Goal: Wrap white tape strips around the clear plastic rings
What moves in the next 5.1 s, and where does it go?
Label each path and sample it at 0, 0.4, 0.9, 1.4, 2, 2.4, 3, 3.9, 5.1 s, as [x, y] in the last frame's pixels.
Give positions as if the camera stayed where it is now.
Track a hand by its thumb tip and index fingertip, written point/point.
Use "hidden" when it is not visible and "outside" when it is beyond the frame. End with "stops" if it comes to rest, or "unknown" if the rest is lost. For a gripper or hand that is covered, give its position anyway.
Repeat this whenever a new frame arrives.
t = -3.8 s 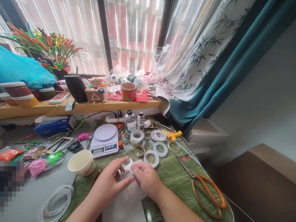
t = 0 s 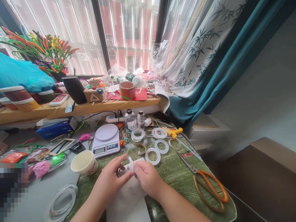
clear plastic ring: [125, 167] [130, 171] [131, 170] [117, 162] [123, 165] [130, 170] [131, 165] [122, 161] [136, 167]
white tape strip: [130, 164] [133, 164] [136, 162] [142, 159] [132, 165] [135, 161] [137, 159] [142, 155] [143, 158]
left hand: [132, 173]/[129, 156] [133, 177]/[132, 157] [134, 175]/[131, 157] [112, 153]/[126, 150] [124, 164]/[129, 153] [133, 177]/[135, 156] [133, 175]/[130, 155] [118, 156]/[127, 159] [130, 165]/[131, 167]
right hand: [134, 163]/[135, 176] [131, 165]/[130, 175] [136, 159]/[133, 172] [142, 152]/[138, 156] [133, 161]/[132, 170] [133, 162]/[132, 167] [135, 159]/[134, 166] [138, 156]/[137, 157] [138, 158]/[140, 166]

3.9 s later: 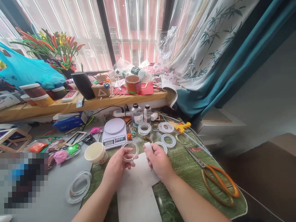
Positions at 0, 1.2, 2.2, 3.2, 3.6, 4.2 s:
clear plastic ring: [129, 152] [143, 158] [137, 164] [134, 168] [125, 159] [128, 163]
white tape strip: [148, 147] [150, 150] [141, 157] [150, 144] [143, 149] [142, 150]
left hand: [126, 147]/[134, 150] [138, 156]/[138, 158] [141, 173]/[145, 151] [142, 173]/[147, 161] [129, 157]/[135, 149] [135, 156]/[135, 151]
right hand: [145, 148]/[144, 149] [145, 150]/[147, 157] [140, 156]/[140, 163] [150, 146]/[150, 145] [146, 149]/[148, 150] [149, 147]/[149, 147]

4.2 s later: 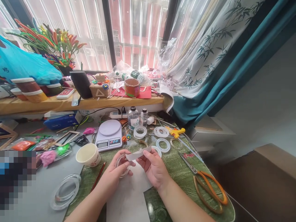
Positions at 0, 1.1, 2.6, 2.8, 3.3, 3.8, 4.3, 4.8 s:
clear plastic ring: [123, 166] [128, 165] [131, 165] [130, 164] [132, 168] [133, 167] stops
white tape strip: [137, 154] [138, 171] [141, 170] [141, 167] [138, 167] [138, 162] stops
left hand: [130, 160]/[130, 155] [131, 164]/[133, 156] [131, 173]/[134, 153] [129, 172]/[135, 153] [134, 178]/[136, 156] [134, 177]/[138, 154] [133, 174]/[138, 154] [134, 174]/[138, 155]
right hand: [144, 151]/[144, 151] [132, 162]/[131, 166] [138, 155]/[133, 160] [138, 154]/[133, 160] [132, 161]/[133, 168] [134, 159]/[135, 169] [134, 159]/[135, 168] [132, 161]/[133, 166]

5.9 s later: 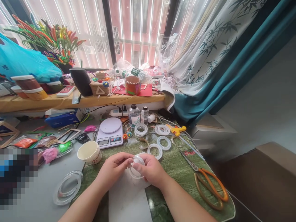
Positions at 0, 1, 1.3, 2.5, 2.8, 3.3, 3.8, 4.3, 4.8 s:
right hand: [133, 165]/[133, 169] [131, 170]/[133, 169] [130, 170]/[132, 167] [138, 154]/[133, 162] stops

